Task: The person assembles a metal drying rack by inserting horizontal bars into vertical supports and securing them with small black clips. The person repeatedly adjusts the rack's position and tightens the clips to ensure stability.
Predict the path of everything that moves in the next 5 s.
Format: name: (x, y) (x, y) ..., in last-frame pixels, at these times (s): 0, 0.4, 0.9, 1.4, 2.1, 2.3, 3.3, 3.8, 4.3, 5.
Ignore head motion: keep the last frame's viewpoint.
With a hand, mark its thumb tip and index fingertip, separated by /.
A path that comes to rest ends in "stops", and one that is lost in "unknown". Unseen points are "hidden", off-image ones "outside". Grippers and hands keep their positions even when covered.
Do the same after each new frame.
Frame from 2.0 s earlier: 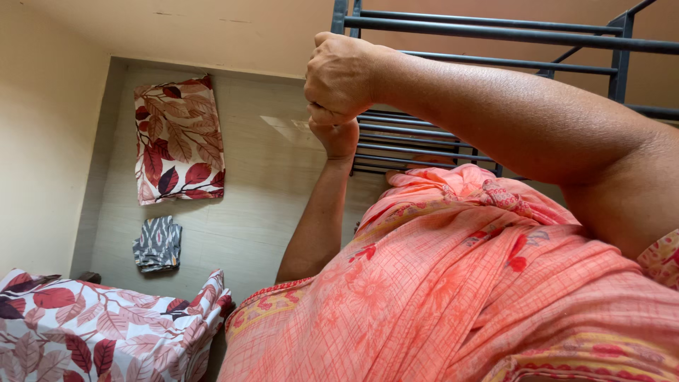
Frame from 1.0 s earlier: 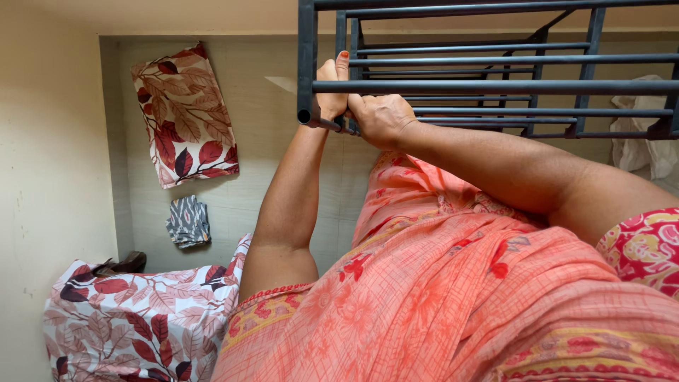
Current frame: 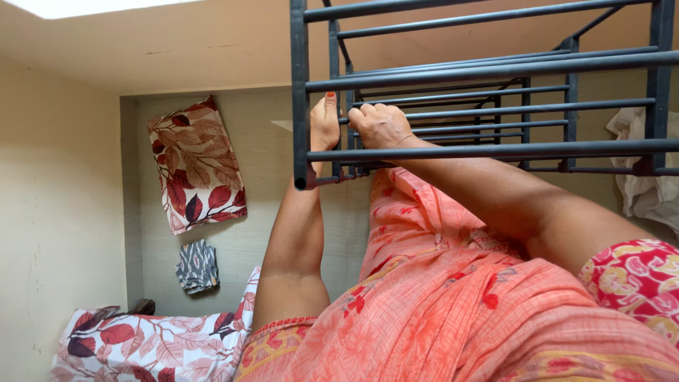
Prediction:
black metal rack: (483, 101) (485, 108) (483, 111) (476, 99) (480, 105) (481, 107) (499, 105) (493, 100) (494, 103) (495, 106)
left hand: (331, 91)/(340, 107) (336, 99)/(339, 108) (339, 69)/(342, 90) (335, 76)/(333, 92) (278, 31)/(311, 46) (290, 4)/(318, 41) (313, 26)/(328, 56) outside/(317, 21) outside/(317, 19) (318, 5)/outside
right hand: (353, 128)/(357, 122) (354, 119)/(365, 124) (357, 92)/(364, 91) (366, 108)/(355, 80) (351, 161)/(358, 154) (333, 62)/(337, 37) (327, 57)/(345, 69) (328, 13)/(343, 5) outside/(339, 14) outside

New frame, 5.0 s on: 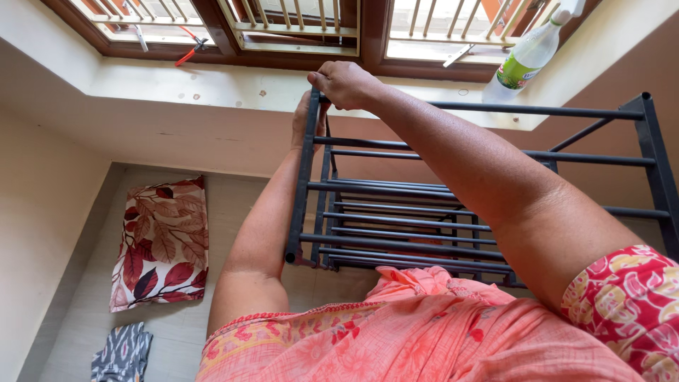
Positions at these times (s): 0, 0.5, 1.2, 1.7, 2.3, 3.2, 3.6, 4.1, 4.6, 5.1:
black metal rack: (446, 186) (448, 193) (445, 187) (443, 183) (448, 178) (437, 161) (438, 164) (451, 175) (447, 175) (461, 186)
left hand: (320, 96)/(323, 92) (325, 106)/(323, 95) (322, 109)/(318, 100) (318, 101)/(328, 94) (315, 98)/(319, 88) (306, 102)/(322, 121) (321, 102)/(321, 130) (328, 112)/(326, 80) (413, 124)/(429, 85) (590, 123)/(590, 109)
right hand: (309, 76)/(323, 91) (309, 88)/(321, 93) (301, 94)/(318, 92) (309, 98)/(319, 87) (297, 94)/(317, 85) (328, 121)/(330, 112) (327, 121)/(331, 120) (393, 149)/(389, 112) (512, 164)/(500, 132) (637, 87)/(623, 84)

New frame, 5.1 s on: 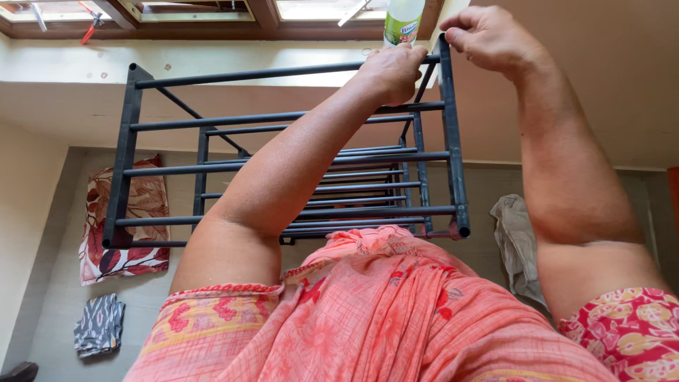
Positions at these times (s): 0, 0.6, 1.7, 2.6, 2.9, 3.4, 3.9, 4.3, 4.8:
black metal rack: (302, 154) (307, 153) (302, 154) (292, 169) (288, 168) (288, 163) (300, 160) stops
left hand: (414, 77)/(416, 61) (419, 73)/(419, 59) (401, 65)/(393, 66) (438, 58)/(412, 65) (428, 56)/(412, 68) (434, 45)/(409, 33) (422, 120)/(419, 108) (433, 111)/(423, 108) (428, 130)/(427, 108)
right hand: (447, 33)/(439, 30) (409, 61)/(415, 56) (481, 0)/outside (398, 80)/(400, 69) (404, 63)/(397, 62) (414, 55)/(401, 61) (455, 84)/(431, 101) (444, 82)/(433, 91) (451, 79)/(440, 101)

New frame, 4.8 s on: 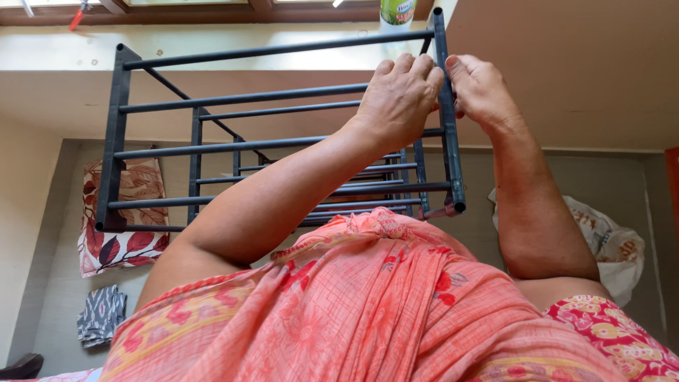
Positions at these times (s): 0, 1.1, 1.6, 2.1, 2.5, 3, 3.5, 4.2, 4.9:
black metal rack: (297, 138) (286, 145) (284, 155) (271, 166) (281, 161) (279, 156) (279, 147) (290, 136) (294, 133)
left hand: (427, 108)/(427, 85) (430, 140)/(419, 128) (416, 204)/(413, 193) (402, 206)/(390, 193) (317, 186)/(320, 177) (365, 223)/(370, 206) (417, 177)/(404, 164) (422, 169)/(415, 171) (423, 169)/(417, 171)
right hand: (452, 55)/(441, 78) (445, 97)/(434, 105) (445, 136)/(429, 127) (434, 141)/(419, 128) (471, 151)/(442, 149) (407, 160)/(412, 149) (387, 146)/(397, 163) (381, 153)/(399, 162) (387, 159)/(406, 166)

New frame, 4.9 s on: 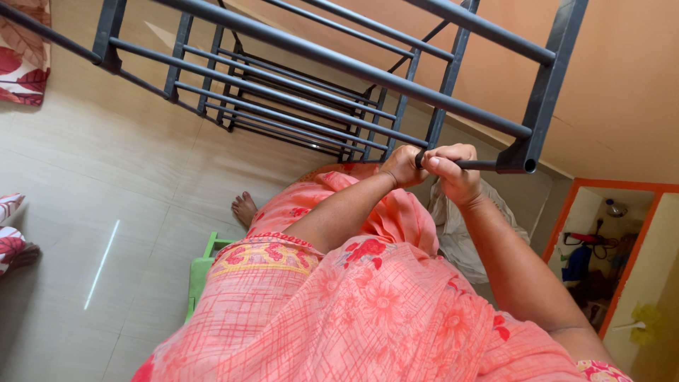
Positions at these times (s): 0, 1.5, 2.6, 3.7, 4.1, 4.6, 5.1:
black metal rack: (318, 74) (411, 74) (370, 96) (362, 70) (331, 50) (365, 52) (364, 62)
left hand: (430, 165)/(423, 165) (495, 197)/(518, 193) (496, 179)/(522, 171) (477, 165)/(522, 151) (311, 124)/(316, 106) (189, 74)/(157, 37) (215, 53)/(212, 57)
right hand: (436, 161)/(447, 173) (441, 173)/(445, 182) (454, 151)/(466, 141) (426, 165)/(456, 140) (389, 180)/(399, 179) (224, 72)/(221, 62) (210, 65)/(217, 78)

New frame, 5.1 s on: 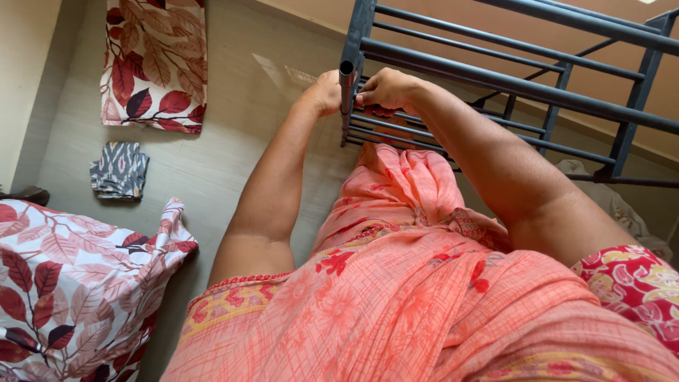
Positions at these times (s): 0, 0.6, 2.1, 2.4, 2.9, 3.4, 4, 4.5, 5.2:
black metal rack: (493, 80) (497, 82) (492, 77) (498, 75) (496, 81) (496, 79) (503, 82) (499, 89) (487, 93)
left hand: (357, 87)/(353, 90) (349, 65)/(350, 86) (359, 97)/(349, 82) (361, 99)/(349, 77) (357, 100)/(349, 79) (359, 105)/(356, 92) (364, 111)/(350, 103) (446, 162)/(451, 159) (602, 173)/(616, 159)
right hand: (358, 99)/(360, 108) (353, 97)/(357, 100) (350, 110)/(363, 99) (354, 110)/(366, 105) (351, 109)/(368, 99) (362, 116)/(366, 100) (371, 113)/(373, 95) (507, 143)/(507, 128) (632, 166)/(615, 159)

